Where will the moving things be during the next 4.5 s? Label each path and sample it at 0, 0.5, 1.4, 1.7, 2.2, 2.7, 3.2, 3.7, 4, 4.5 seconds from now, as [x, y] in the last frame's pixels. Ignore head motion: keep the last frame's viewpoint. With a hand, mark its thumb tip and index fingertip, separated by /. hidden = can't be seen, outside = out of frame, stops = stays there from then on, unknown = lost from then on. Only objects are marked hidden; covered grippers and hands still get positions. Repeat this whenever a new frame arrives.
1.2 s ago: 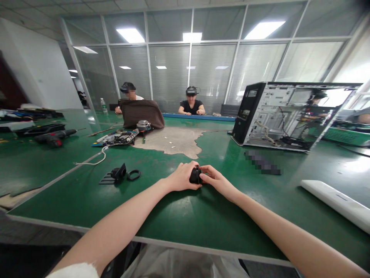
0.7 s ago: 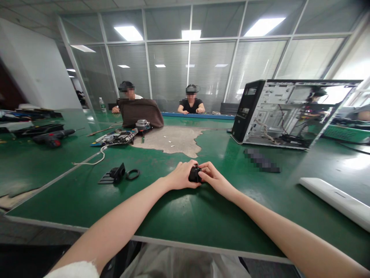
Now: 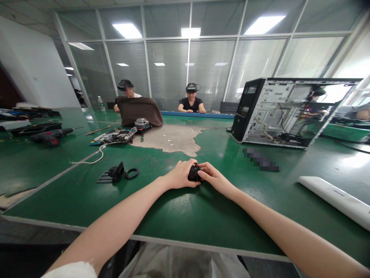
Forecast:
right hand: [199, 172]/[198, 168] [200, 172]/[198, 169] [200, 172]/[200, 170] [200, 180]/[200, 170] [199, 179]/[200, 170] [200, 178]/[201, 170] [200, 179]/[201, 169] [200, 179]/[200, 170] [200, 171]/[199, 168] [200, 173]/[200, 168]

